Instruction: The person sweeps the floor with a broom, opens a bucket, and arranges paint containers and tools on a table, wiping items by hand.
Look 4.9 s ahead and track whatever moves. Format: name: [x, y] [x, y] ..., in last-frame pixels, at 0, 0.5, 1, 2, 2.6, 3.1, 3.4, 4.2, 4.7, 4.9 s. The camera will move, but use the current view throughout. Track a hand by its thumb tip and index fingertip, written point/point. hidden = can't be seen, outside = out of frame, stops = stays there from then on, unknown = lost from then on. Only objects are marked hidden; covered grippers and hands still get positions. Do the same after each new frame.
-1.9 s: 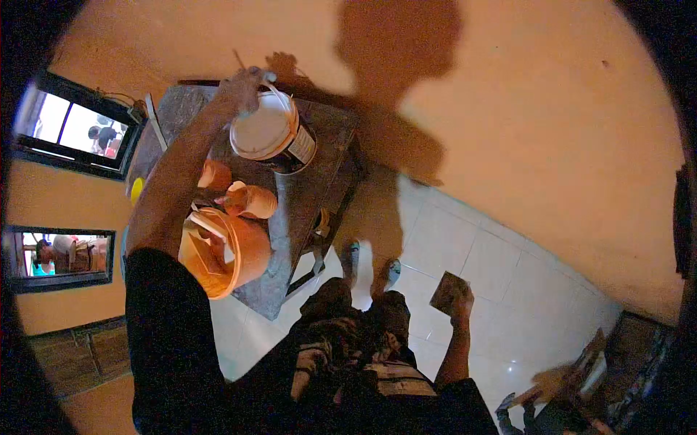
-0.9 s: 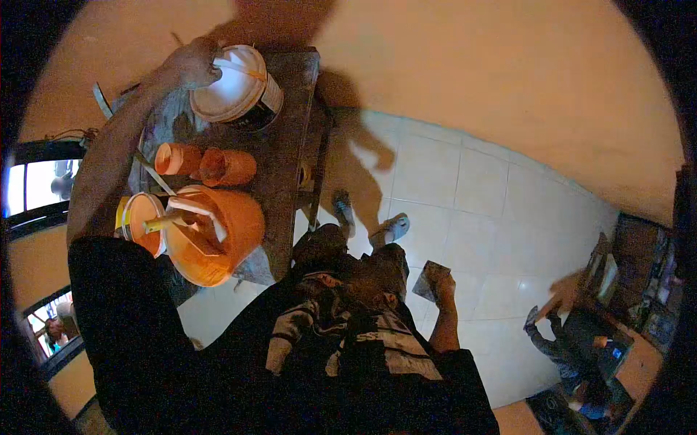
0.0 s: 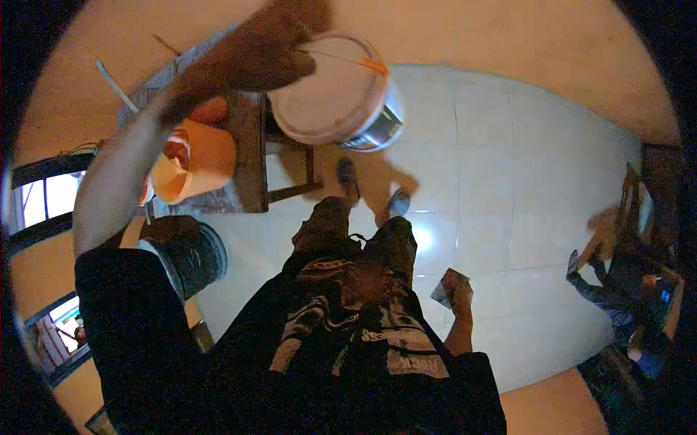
white-lidded paint bucket: [338, 92] [349, 251] [298, 266] [283, 240] stops
flat rectangular scraper blade: [448, 288] [406, 352] [398, 382] [310, 389] [329, 375] [303, 348] [283, 322] [285, 314] [265, 295] [274, 308]
wooden-handled putty knife: hidden hidden [248, 203] [248, 203] [248, 203] [248, 203] [251, 196] [246, 212] [266, 259] [274, 285]
left hand: [300, 65]/[292, 48] [365, 251]/[358, 239] [290, 280]/[283, 273] [277, 251]/[274, 244] [280, 251]/[278, 244] [257, 223]/[255, 216] [258, 208]/[256, 203] [244, 220]/[242, 216] [258, 270]/[259, 261] [275, 292]/[279, 282]
right hand: [451, 280]/[450, 276] [439, 334]/[437, 327] [408, 375]/[403, 375] [315, 385]/[318, 385] [330, 373]/[332, 374] [308, 344]/[312, 344] [298, 315]/[300, 315] [294, 306]/[294, 304] [270, 282]/[274, 277] [280, 294]/[283, 289]

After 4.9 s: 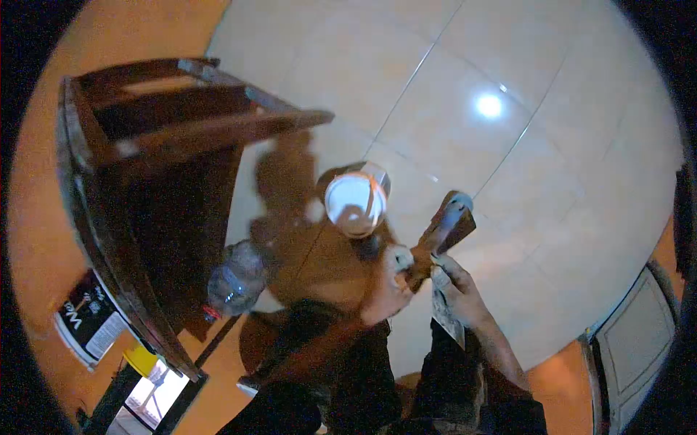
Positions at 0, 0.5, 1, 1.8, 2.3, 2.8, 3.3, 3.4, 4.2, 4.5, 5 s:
flat rectangular scraper blade: [446, 309] [558, 225] [564, 130] [512, 90] [514, 60] [564, 166] [596, 311] [557, 379] hidden hidden hidden
wooden-handled putty knife: [407, 272] [563, 190] [547, 82] [474, 21] outside [556, 68] [636, 112] [668, 147] hidden hidden hidden
yellow labeled tub with dark interior: [201, 75] [201, 75] [201, 75] [200, 61] [353, 30] [469, 75] [398, 181] [160, 329] [135, 400] outside outside
left hand: [420, 280]/[410, 255] [473, 103]/[464, 88] [267, 42]/[260, 47] [230, 69]/[227, 75] [331, 113]/[348, 102] [413, 154]/[428, 149] [298, 302]/[313, 299] [250, 349]/[265, 348] [184, 395]/[186, 395] [186, 426]/[190, 423] outside
right hand: [435, 273]/[429, 260] [559, 189]/[547, 196] [545, 83]/[536, 97] [477, 40]/[474, 60] outside [535, 85]/[518, 86] [537, 197]/[507, 126] [547, 255]/[515, 130] unknown

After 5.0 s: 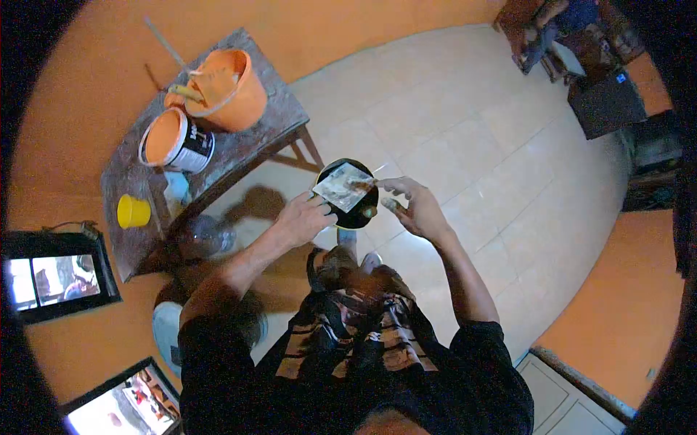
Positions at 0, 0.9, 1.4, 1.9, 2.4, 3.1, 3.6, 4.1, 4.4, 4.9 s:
flat rectangular scraper blade: [344, 187] [270, 235] hidden hidden hidden hidden hidden hidden hidden hidden
wooden-handled putty knife: [368, 210] [292, 240] [204, 228] [148, 219] [122, 141] [129, 143] stops
yellow labeled tub with dark interior: [347, 196] [280, 232] [233, 237] [143, 234] [120, 159] [139, 149] stops
blue sandpaper sheet: [175, 187] [175, 187] [175, 187] [175, 187] [175, 187] [175, 187] [172, 182] [131, 177] [108, 166] [123, 184]
left hand: [324, 223]/[326, 224] [270, 266]/[271, 264] [228, 265]/[227, 262] [132, 257]/[133, 250] [113, 175]/[114, 169] [161, 190]/[167, 179] [165, 190]/[170, 183] [124, 181]/[121, 177] [101, 172]/[104, 173] [119, 187]/[121, 175]
right hand: [383, 205]/[376, 185] [288, 236]/[292, 225] [262, 236]/[267, 226] [301, 226]/[309, 220] [270, 243]/[280, 240] [240, 250]/[255, 249] [224, 246]/[236, 240] [151, 214]/[157, 203] [110, 188]/[113, 170] [119, 188]/[117, 177]

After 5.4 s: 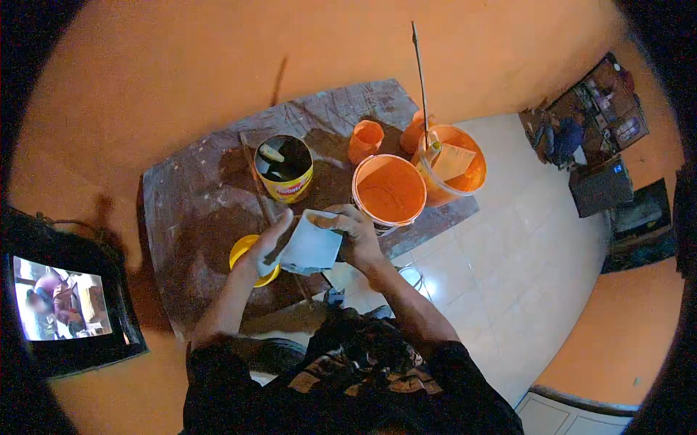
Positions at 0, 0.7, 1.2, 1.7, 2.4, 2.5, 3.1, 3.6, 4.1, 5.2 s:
blue sandpaper sheet: [311, 241] [262, 147] [282, 166] [259, 158] [225, 169] [221, 171] [248, 154] [253, 155] [278, 158] [265, 164]
pale green sandpaper piece: [335, 277] [335, 277] [335, 277] [335, 277] [335, 277] [335, 277] [335, 277] [335, 277] [335, 277] [331, 239]
left hand: [297, 221]/[307, 219] [268, 139]/[262, 129] [295, 156]/[287, 137] [270, 146]/[263, 129] [217, 151]/[206, 145] [213, 154]/[202, 149] [237, 134]/[230, 131] [246, 136]/[243, 128] [275, 143]/[265, 127] [315, 244]/[319, 222]
right hand: [327, 237]/[319, 223] [369, 281]/[364, 269] [406, 299]/[403, 292] [394, 291]/[393, 282] [277, 170]/[284, 153] [274, 171]/[280, 156] [280, 166]/[275, 155] [287, 170]/[287, 165] [281, 150]/[286, 138] [348, 252]/[339, 236]

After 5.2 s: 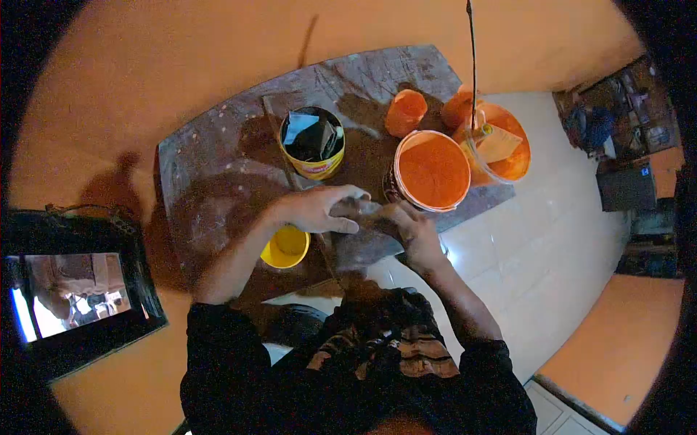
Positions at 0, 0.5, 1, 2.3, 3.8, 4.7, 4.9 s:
pale green sandpaper piece: [368, 212] [356, 204] [324, 139] hidden hidden hidden hidden
left hand: [356, 222]/[360, 197] [338, 208]/[339, 197] [327, 128]/[309, 126] [318, 148]/[317, 114] [313, 117]/[289, 94] [398, 283]/[391, 279] [402, 301]/[394, 297]
right hand: [390, 232]/[382, 214] [367, 214]/[366, 194] [390, 231]/[388, 210] [406, 268]/[406, 253] [439, 276]/[440, 262] [445, 307]/[442, 312] [454, 308]/[453, 315]

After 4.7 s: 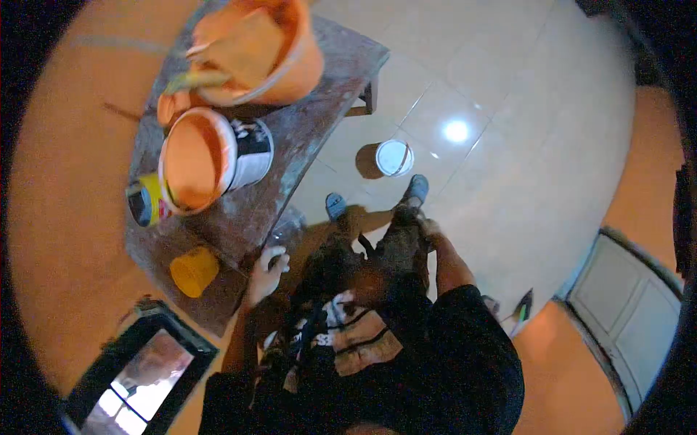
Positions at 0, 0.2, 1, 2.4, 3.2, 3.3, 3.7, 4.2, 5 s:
white-lidded paint bucket: [393, 158] [393, 158] [393, 158] [393, 158] [396, 155] [394, 154] [390, 156] [384, 176] [382, 169]
left hand: [285, 260]/[284, 254] [304, 272]/[303, 267] [343, 264]/[335, 262] [326, 274]/[323, 271] [335, 297]/[331, 296] [334, 302]/[331, 299] [387, 311]/[386, 310] [435, 318]/[435, 317] [473, 291]/[474, 289]
right hand: [419, 220]/[422, 224] [435, 213]/[440, 220] [430, 218]/[432, 223] [432, 217]/[439, 221] [394, 171]/[394, 156] [392, 160]/[391, 155] [394, 152]/[395, 158] [383, 167]/[389, 169] [393, 163]/[385, 162]

